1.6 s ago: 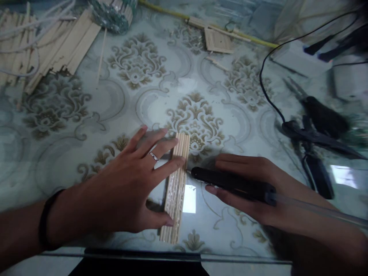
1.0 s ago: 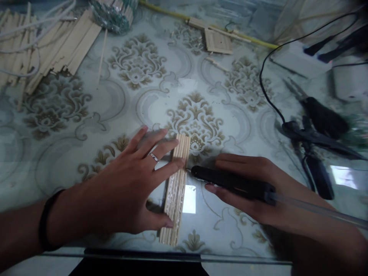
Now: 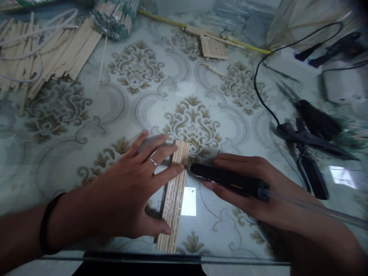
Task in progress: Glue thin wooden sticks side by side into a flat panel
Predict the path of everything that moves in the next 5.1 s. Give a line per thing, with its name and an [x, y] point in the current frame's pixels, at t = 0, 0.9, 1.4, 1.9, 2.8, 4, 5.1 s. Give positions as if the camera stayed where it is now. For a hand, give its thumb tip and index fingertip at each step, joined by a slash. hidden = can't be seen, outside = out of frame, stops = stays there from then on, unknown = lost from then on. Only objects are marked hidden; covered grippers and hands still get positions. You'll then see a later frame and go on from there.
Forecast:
flat panel of wooden sticks: [174, 196] [173, 196] [174, 197] [174, 197] [173, 197] [173, 181] [174, 183]
black hot glue gun: [230, 180] [229, 178] [229, 173] [227, 168] [227, 162] [237, 150] [232, 148]
left hand: [169, 228]/[181, 168] [169, 229]/[178, 172] [168, 230]/[177, 172] [167, 231]/[177, 173] [166, 231]/[176, 173] [169, 190]/[176, 151] [164, 170]/[175, 144]
right hand: [201, 181]/[218, 193] [200, 178]/[216, 190] [199, 174]/[205, 180] [199, 168]/[213, 180] [196, 162]/[205, 169] [208, 156]/[208, 159] [209, 152]/[214, 160]

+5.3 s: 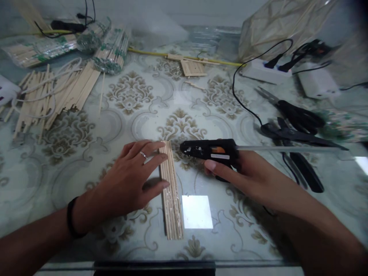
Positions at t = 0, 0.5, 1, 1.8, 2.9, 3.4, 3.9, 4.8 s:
flat panel of wooden sticks: [170, 189] [170, 188] [168, 190] [169, 190] [168, 190] [161, 178] [153, 167] [158, 176]
black hot glue gun: [213, 151] [222, 142] [219, 143] [213, 142] [202, 140] [201, 145] [210, 135] [226, 119]
left hand: [161, 175]/[166, 161] [162, 171]/[169, 166] [150, 155]/[158, 157] [160, 156]/[160, 164] [168, 195]/[164, 147] [156, 175]/[159, 139] [149, 165]/[154, 141] [154, 174]/[161, 151]
right hand: [198, 159]/[205, 168] [205, 149]/[212, 168] [204, 152]/[209, 166] [199, 155]/[203, 167] [205, 147]/[192, 157] [205, 154]/[188, 166] unknown

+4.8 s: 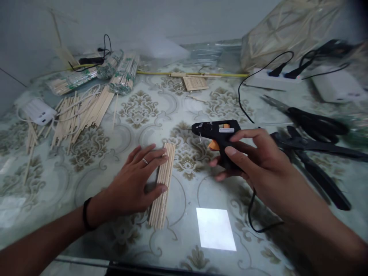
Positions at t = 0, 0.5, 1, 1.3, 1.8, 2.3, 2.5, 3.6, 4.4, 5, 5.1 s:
flat panel of wooden sticks: [163, 184] [163, 184] [166, 189] [167, 190] [168, 194] [167, 191] [167, 190] [168, 194] stops
black hot glue gun: [221, 134] [208, 139] [215, 148] [220, 153] [219, 154] [217, 156] [215, 156] [214, 158] stops
left hand: [160, 182]/[166, 161] [161, 193]/[164, 167] [161, 223]/[168, 177] [162, 233]/[171, 177] [157, 237]/[173, 188] [165, 224]/[173, 177] [168, 198]/[172, 163] [160, 247]/[177, 184] [159, 244]/[175, 185] [161, 238]/[173, 187] [161, 238]/[172, 186]
right hand: [222, 147]/[232, 145] [226, 164]/[214, 152] unknown

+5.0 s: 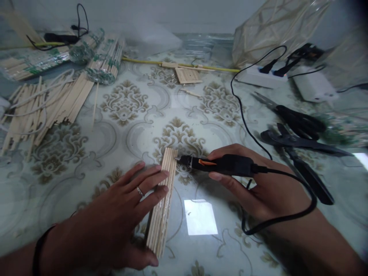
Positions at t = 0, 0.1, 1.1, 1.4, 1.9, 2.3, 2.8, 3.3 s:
black hot glue gun: [216, 164] [216, 164] [219, 172] [219, 174] [220, 180] [220, 186] [220, 192] [220, 196]
left hand: [155, 258]/[167, 195] [155, 257]/[166, 195] [156, 259]/[167, 194] [154, 264]/[168, 194] [157, 261]/[169, 194] [157, 263]/[169, 194] [159, 267]/[170, 194] [160, 271]/[169, 194]
right hand: [208, 170]/[210, 171] [210, 171]/[211, 171] [211, 176]/[210, 175] [211, 180]/[211, 180] [211, 188]/[209, 187] [211, 193]/[207, 191] [209, 200]/[206, 197] [210, 205]/[208, 203]

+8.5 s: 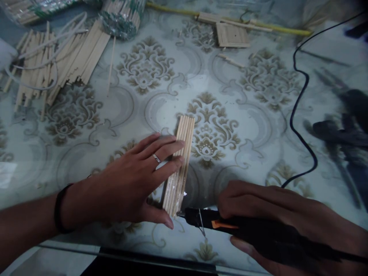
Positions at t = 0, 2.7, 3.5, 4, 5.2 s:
black hot glue gun: [244, 228] hidden [249, 209] [254, 197] [251, 209]

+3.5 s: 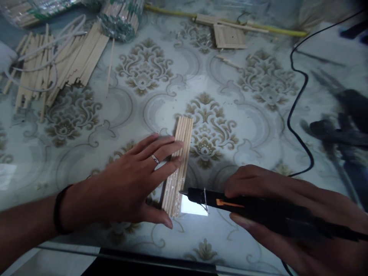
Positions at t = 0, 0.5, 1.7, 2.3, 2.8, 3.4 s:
black hot glue gun: [247, 208] [252, 197] [249, 208] [248, 203] [250, 200] [250, 197]
right hand: [235, 208]/[231, 209] [239, 198]/[233, 198] [232, 209]/[227, 205] [230, 205]/[229, 204] [231, 200]/[228, 201] [235, 196]/[232, 198]

